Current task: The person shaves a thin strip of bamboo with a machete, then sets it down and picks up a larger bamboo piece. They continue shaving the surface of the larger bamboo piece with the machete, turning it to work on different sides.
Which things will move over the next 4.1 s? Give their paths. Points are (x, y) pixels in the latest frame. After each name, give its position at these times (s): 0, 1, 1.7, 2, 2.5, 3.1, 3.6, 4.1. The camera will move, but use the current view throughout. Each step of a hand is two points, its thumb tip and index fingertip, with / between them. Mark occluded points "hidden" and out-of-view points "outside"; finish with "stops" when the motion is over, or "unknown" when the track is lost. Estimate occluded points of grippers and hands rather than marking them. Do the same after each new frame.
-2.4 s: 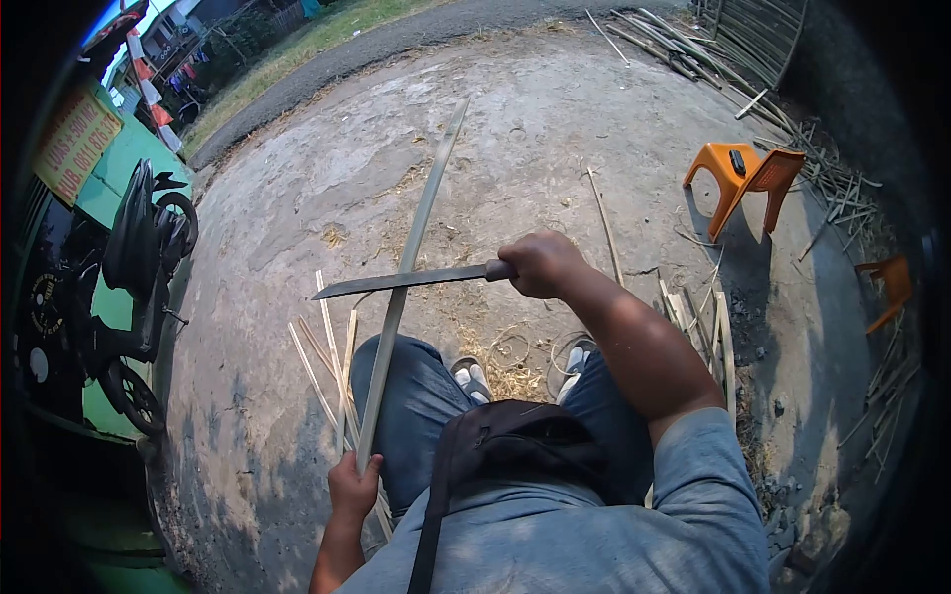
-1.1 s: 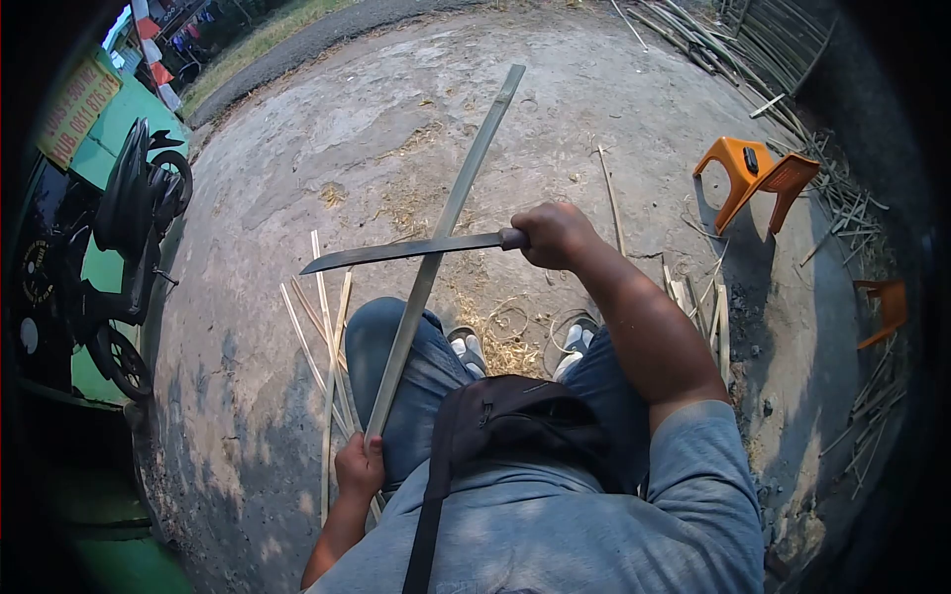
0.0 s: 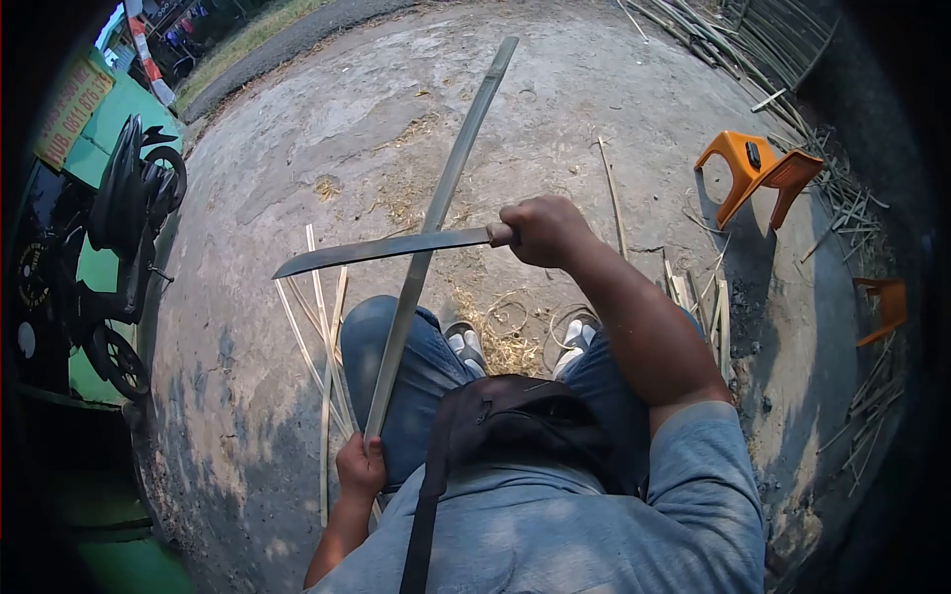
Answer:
machete: (404, 245) (391, 297) (395, 316) (395, 326) (392, 296) (410, 254) (401, 277) (394, 270)
right hand: (511, 232)/(516, 231) (496, 261)/(502, 256) (490, 275)/(502, 271) (485, 274)/(497, 268) (493, 260)/(511, 254) (514, 235)/(520, 231) (505, 253)/(506, 249) (505, 251)/(510, 248)

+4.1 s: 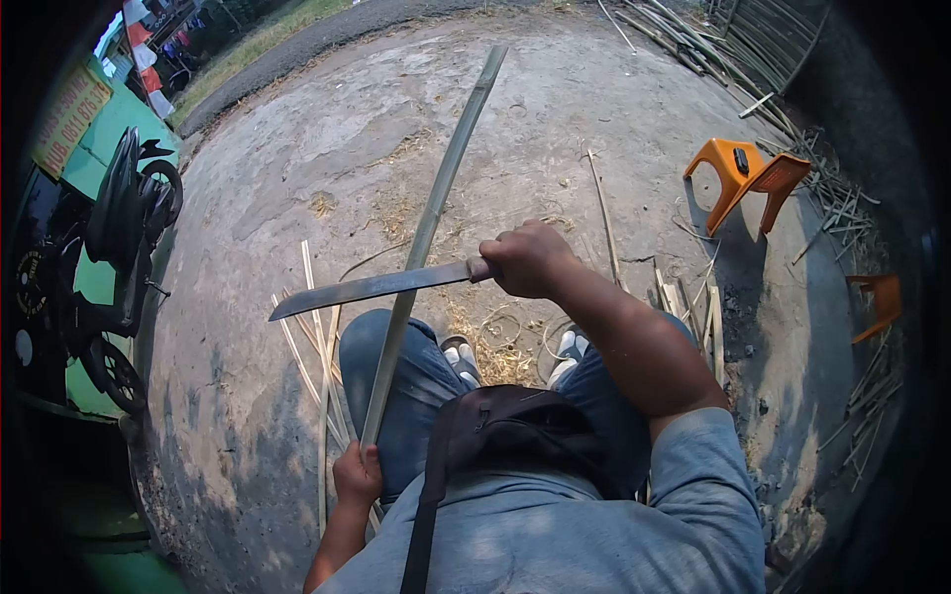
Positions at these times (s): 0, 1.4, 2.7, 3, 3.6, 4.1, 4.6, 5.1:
machete: (389, 284) (401, 243) (416, 187) (389, 323) (391, 316) (397, 311) (397, 311) (399, 328)
thin bamboo strip: (419, 249) (424, 239) (423, 236) (422, 239) (425, 233) (439, 228) (452, 213) (430, 207)
right hand: (497, 264)/(501, 260) (489, 276)/(510, 256) (509, 232)/(517, 223) (481, 285)/(491, 276) (489, 277)/(498, 269) (499, 271)/(508, 265) (506, 281)/(512, 273) (505, 300)/(516, 293)

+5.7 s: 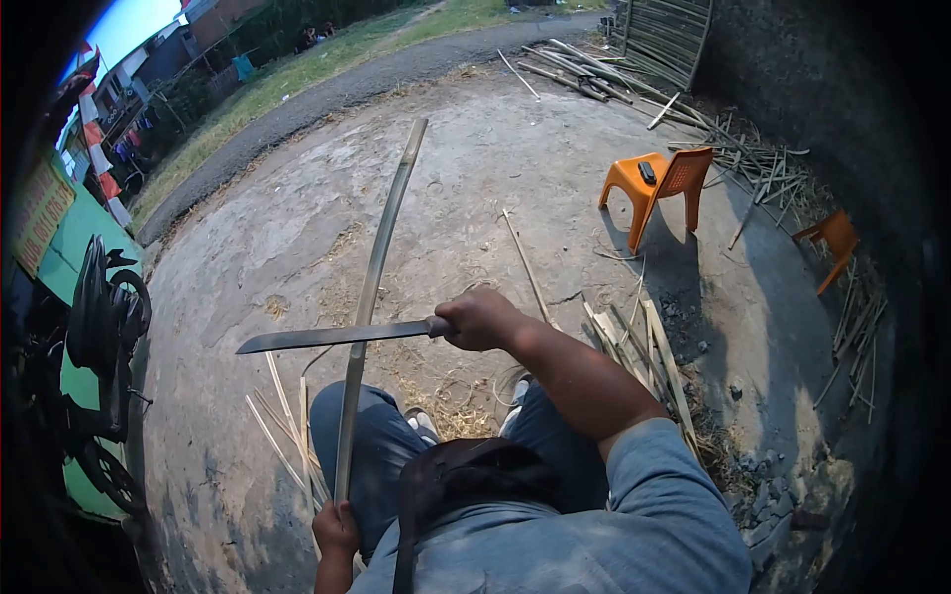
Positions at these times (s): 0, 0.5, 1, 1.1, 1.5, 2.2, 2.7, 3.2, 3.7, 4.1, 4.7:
machete: (357, 334) (357, 313) (353, 316) (356, 312) (353, 346) (343, 373) (336, 371) (341, 352) (343, 326) (362, 262) (362, 269)
thin bamboo strip: (366, 304) (364, 318) (363, 325) (366, 324) (369, 319) stops
right hand: (449, 330)/(450, 326) (449, 317)/(447, 313) (443, 316)/(439, 313) (444, 315)/(440, 312) (443, 325)/(438, 320) (430, 339)/(429, 336) (423, 335)/(427, 330) (429, 328)/(429, 324) (430, 324)/(432, 321) (440, 293)/(442, 292) (440, 295)/(440, 293)

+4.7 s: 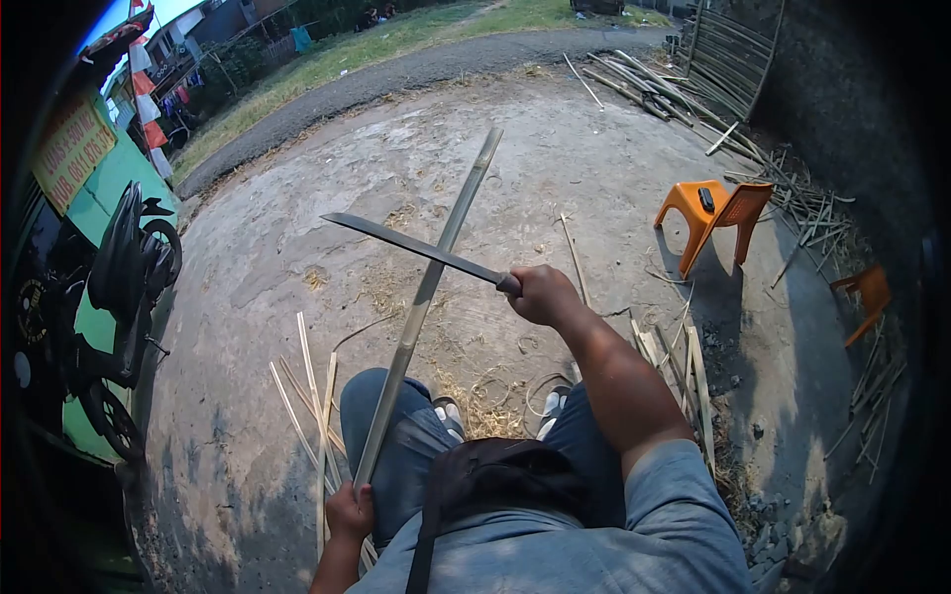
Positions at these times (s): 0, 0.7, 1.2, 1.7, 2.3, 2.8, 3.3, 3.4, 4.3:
machete: (431, 252) (403, 341) (405, 317) (415, 280) (434, 244) (398, 313) (395, 366) (395, 346) (416, 288)
thin bamboo strip: (422, 301) (421, 319) (420, 311) (421, 313) (423, 306) (417, 300) (418, 305) (416, 300) (413, 268)
right hand: (511, 292)/(510, 289) (498, 335)/(497, 329) (504, 325)/(502, 321) (505, 308)/(503, 303) (515, 291)/(515, 287) (498, 311)/(500, 309) (488, 337)/(491, 333) (492, 326)/(495, 321) (502, 324)/(513, 300)

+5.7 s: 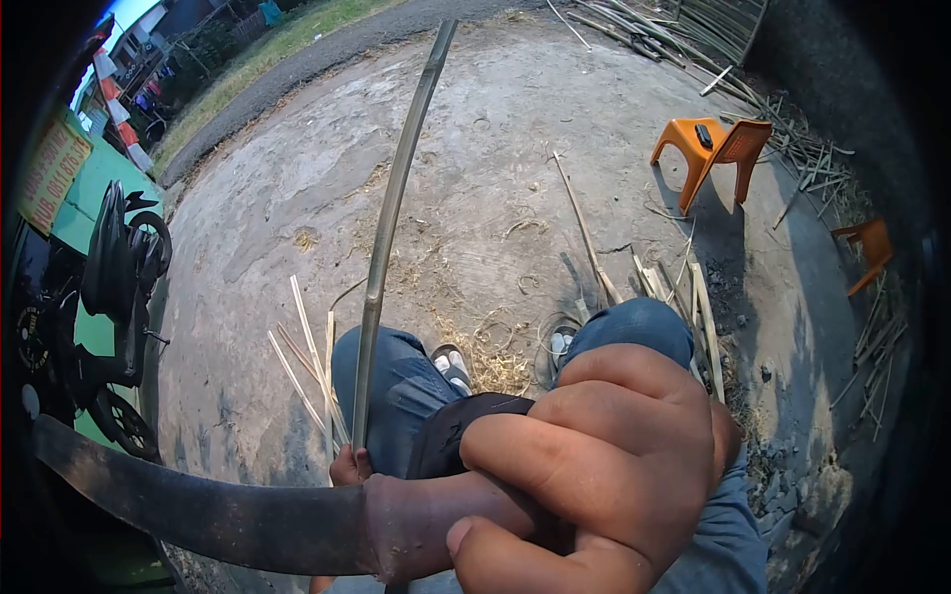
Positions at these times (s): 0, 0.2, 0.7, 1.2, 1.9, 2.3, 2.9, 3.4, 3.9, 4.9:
machete: (290, 530) (295, 524) (422, 99) (706, 275) (713, 356) (721, 371) (718, 374) (717, 377) (710, 393) (713, 393)
thin bamboo strip: (385, 230) (386, 230) (273, 287) (339, 426) hidden hidden hidden hidden (350, 443) (350, 443)
left hand: (365, 449)/(360, 456) (363, 449)/(361, 456) (309, 453)/(320, 468) (326, 508)/(312, 515) (351, 488)/(339, 491) (362, 484)/(349, 488) (369, 485)/(357, 487) (368, 498)/(359, 499) (369, 508)/(364, 514) (371, 502)/(367, 507)
right hand: (484, 469)/(533, 492) (480, 464)/(549, 487) (578, 217)/(642, 155) (706, 337)/(713, 337) (707, 394)/(716, 388) (710, 406)/(716, 405) (703, 410)/(713, 408) (687, 418)/(703, 414) (694, 425)/(703, 419) (698, 424)/(708, 422)

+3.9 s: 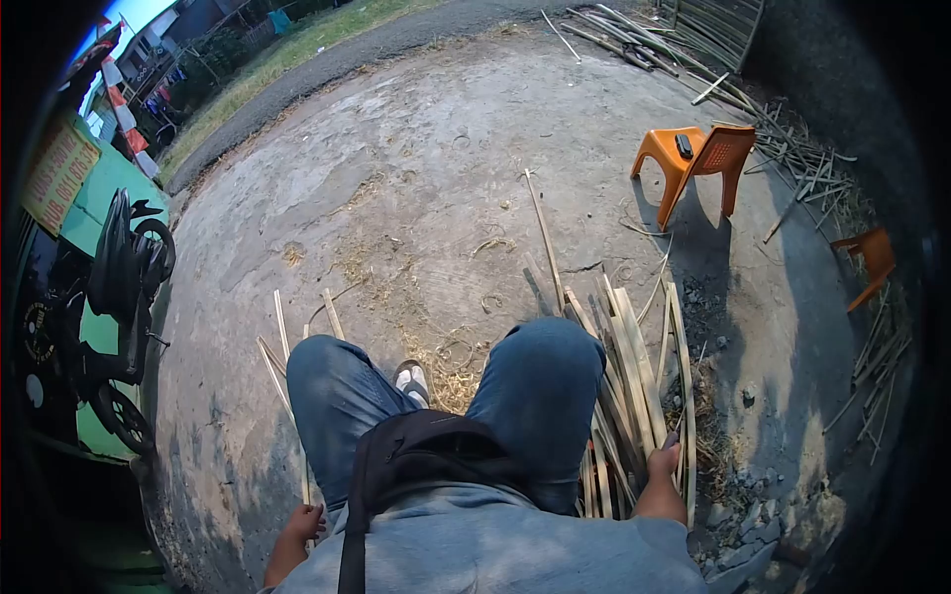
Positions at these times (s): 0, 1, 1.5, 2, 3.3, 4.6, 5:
machete: (679, 419) (681, 420) (679, 406) (699, 361) (348, 182) (310, 330) (311, 310)
wide bamboo slat: (655, 416) (653, 412) (653, 412) (652, 379) (354, 384) (345, 291) (342, 297)
left hand: (324, 506)/(321, 512) (327, 502)/(326, 507) (304, 463)/(307, 467) (271, 406)/(272, 406) (252, 410)/(238, 392) (316, 436)/(308, 442) (317, 434)/(307, 443)
right hand: (659, 452)/(671, 446) (663, 451)/(675, 450) (668, 447)/(681, 443) (696, 401)/(710, 391) (499, 308)/(513, 278) (386, 309)/(394, 305) (389, 303)/(393, 300)

